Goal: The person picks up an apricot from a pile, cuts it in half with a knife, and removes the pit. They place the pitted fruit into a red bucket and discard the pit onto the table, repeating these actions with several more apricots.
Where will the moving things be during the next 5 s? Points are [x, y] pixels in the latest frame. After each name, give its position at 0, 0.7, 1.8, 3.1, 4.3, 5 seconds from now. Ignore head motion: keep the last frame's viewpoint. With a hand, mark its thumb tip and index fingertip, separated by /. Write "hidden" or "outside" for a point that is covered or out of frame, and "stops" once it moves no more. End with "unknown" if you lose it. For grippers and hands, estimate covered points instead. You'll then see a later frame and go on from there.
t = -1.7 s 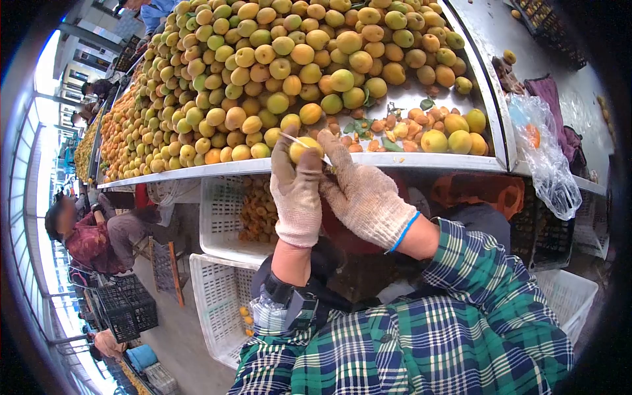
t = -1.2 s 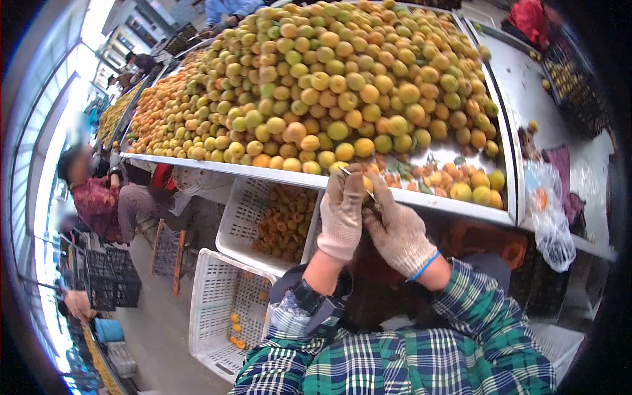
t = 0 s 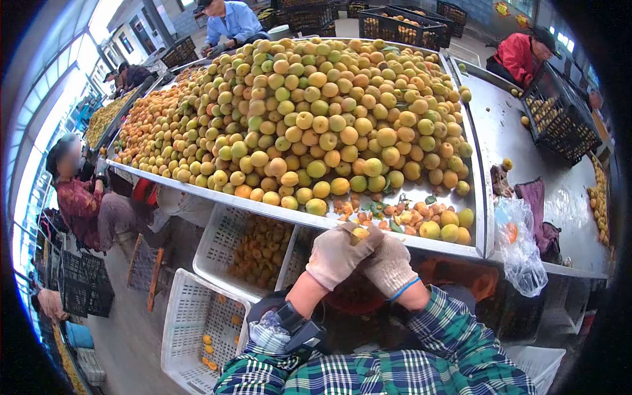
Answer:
red-handled pitting knife: hidden [360, 249] [352, 254] [346, 251] [385, 255] [381, 295]
yellow apricot: [359, 234] [359, 245] [353, 251] [353, 246] [351, 268] [360, 290]
left hand: [377, 237]/[361, 233] [375, 249]/[365, 236] [368, 254]/[360, 242] [374, 255]/[359, 242] [359, 276]/[351, 247] [374, 289]/[371, 272]
right hand: [358, 249]/[363, 239] [361, 264]/[360, 255] [358, 265]/[355, 259] [357, 257]/[353, 247] [369, 263]/[364, 263] [369, 281]/[362, 297]

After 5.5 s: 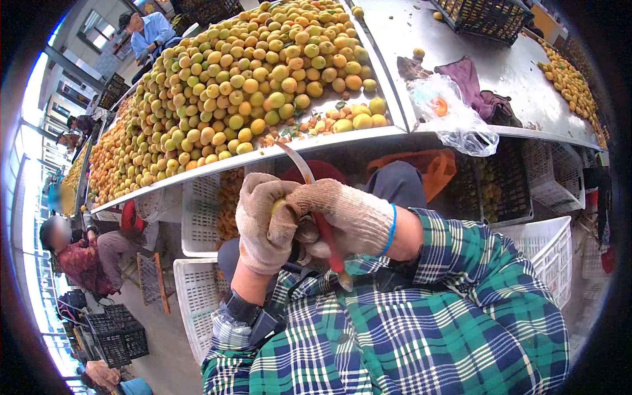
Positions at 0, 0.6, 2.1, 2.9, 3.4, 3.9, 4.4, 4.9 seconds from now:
red-handled pitting knife: [318, 212] [320, 197] [320, 197] [309, 183] [317, 122] [331, 135] [320, 147] [299, 158]
yellow apricot: [281, 208] [295, 187] hidden [255, 207] [291, 217] [304, 223] [307, 239] [313, 245]
left hand: [294, 205]/[292, 189] [262, 173]/[273, 170] [189, 200]/[193, 198] [227, 193]/[261, 185] [313, 226]/[279, 189] [306, 214]/[298, 184] [310, 214]/[310, 201] [329, 239]/[310, 204]
right hand: [286, 199]/[283, 215] [292, 171]/[285, 185] [298, 183]/[298, 184] [293, 151]/[283, 141] [298, 93]/[278, 109] [280, 147]/[275, 125] [320, 102]/[296, 148] [258, 170]/[253, 184]

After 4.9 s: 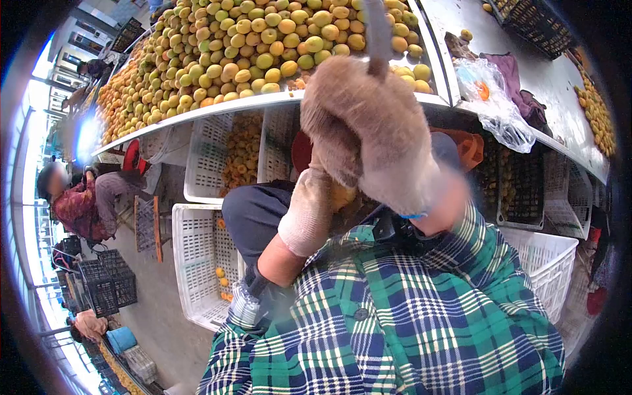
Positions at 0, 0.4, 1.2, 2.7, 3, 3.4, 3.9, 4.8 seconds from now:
red-handled pitting knife: [373, 84] [364, 104] [386, 112] [398, 109] [410, 110] [348, 144] [355, 157] [349, 147]
yellow apricot: [342, 196] [344, 205] [351, 202] [342, 189] [319, 170] [316, 162] [322, 149] [323, 174]
left hand: [358, 191]/[347, 150] [354, 185]/[346, 164] [352, 165]/[358, 167] [310, 148]/[341, 160] [282, 133]/[340, 154] [290, 134]/[312, 137] [342, 145]/[331, 134] [303, 133]/[330, 134]
right hand: [325, 84]/[305, 105] [348, 58]/[337, 114] [371, 84]/[368, 116] [410, 66]/[382, 108] [410, 63]/[386, 114] [310, 140]/[315, 159] [322, 140]/[329, 164] [333, 161]/[324, 152]

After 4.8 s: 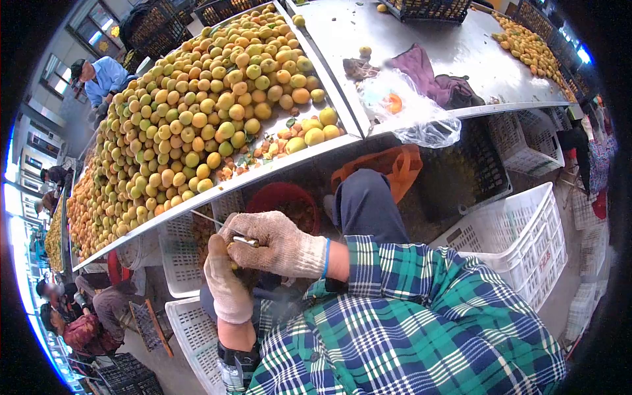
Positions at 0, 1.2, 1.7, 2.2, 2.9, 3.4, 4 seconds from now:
red-handled pitting knife: [242, 238] [291, 204] [292, 201] [336, 173] [355, 77] [330, 83] [356, 76]
yellow apricot: [234, 263] [179, 259] [171, 251] hidden hidden hidden hidden
left hand: [209, 239]/[237, 225] [173, 257]/[175, 246] [150, 264]/[162, 257] [202, 243]/[207, 234] [225, 169]/[222, 168] [236, 171]/[224, 165] [255, 155]/[253, 151]
right hand: [230, 255]/[229, 247] [268, 185]/[274, 197] [273, 199]/[272, 192] [332, 149]/[331, 154] [358, 50]/[351, 53] [329, 60]/[323, 63] [356, 54]/[349, 53]

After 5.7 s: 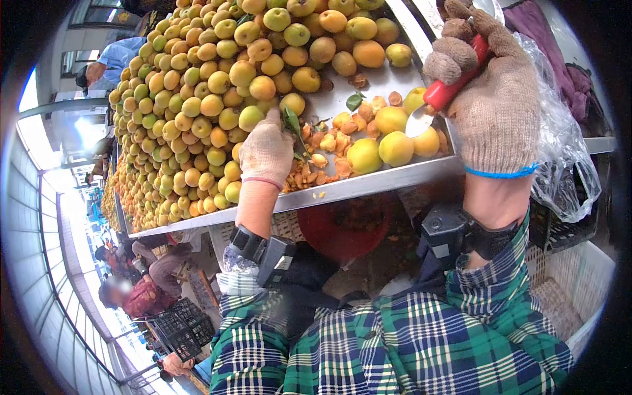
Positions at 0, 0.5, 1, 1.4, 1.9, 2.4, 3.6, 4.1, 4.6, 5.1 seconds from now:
red-handled pitting knife: [474, 55] [482, 53] [491, 52] [490, 51] [490, 50] [490, 50] [346, 126] [302, 156] [263, 189] [260, 194]
bunch of green leaves: [291, 122] [274, 121] [313, 99] [339, 87] [355, 97] [307, 95] [191, 270] hidden hidden hidden
left hand: [285, 130]/[275, 114] [269, 128]/[269, 127] [301, 115]/[291, 121] [319, 102]/[319, 93] [347, 107]/[348, 86] [306, 101]/[307, 97] [189, 269]/[188, 267] [176, 225]/[175, 227] [191, 221]/[190, 218] [201, 250]/[199, 248]

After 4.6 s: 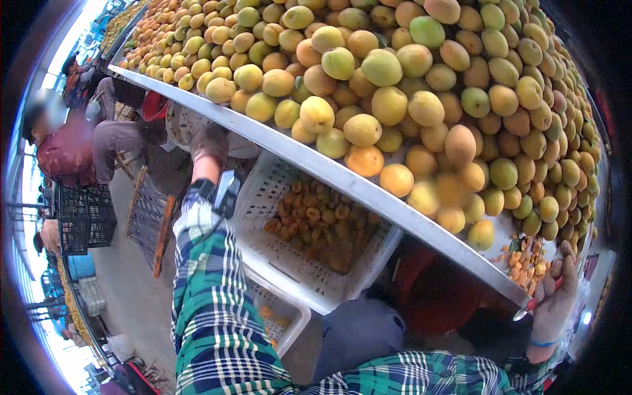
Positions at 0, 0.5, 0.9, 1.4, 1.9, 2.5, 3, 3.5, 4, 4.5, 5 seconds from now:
red-handled pitting knife: [551, 289] [545, 288] [576, 314] [582, 312] [586, 313] [585, 307] [558, 325] [529, 326] [520, 329] [513, 325] [524, 338]
white bucket: [202, 131] [211, 156] [219, 176] stops
yellow apricot: hidden hidden hidden hidden hidden [573, 258] [550, 314] [518, 327] [514, 333] [504, 325] [513, 329]
left hand: [221, 129]/[220, 122] [218, 191]/[212, 182] [244, 187]/[240, 169] [556, 276]/[564, 253] [576, 257]/[585, 245] [576, 261]/[578, 243] [567, 297]/[549, 307] [538, 317]/[519, 309] [533, 320]/[517, 316] [513, 312]/[515, 301] [529, 309]/[526, 307]
right hand: [570, 259]/[564, 243] [562, 267]/[556, 248] [591, 306]/[588, 290] [591, 306]/[591, 301] unknown

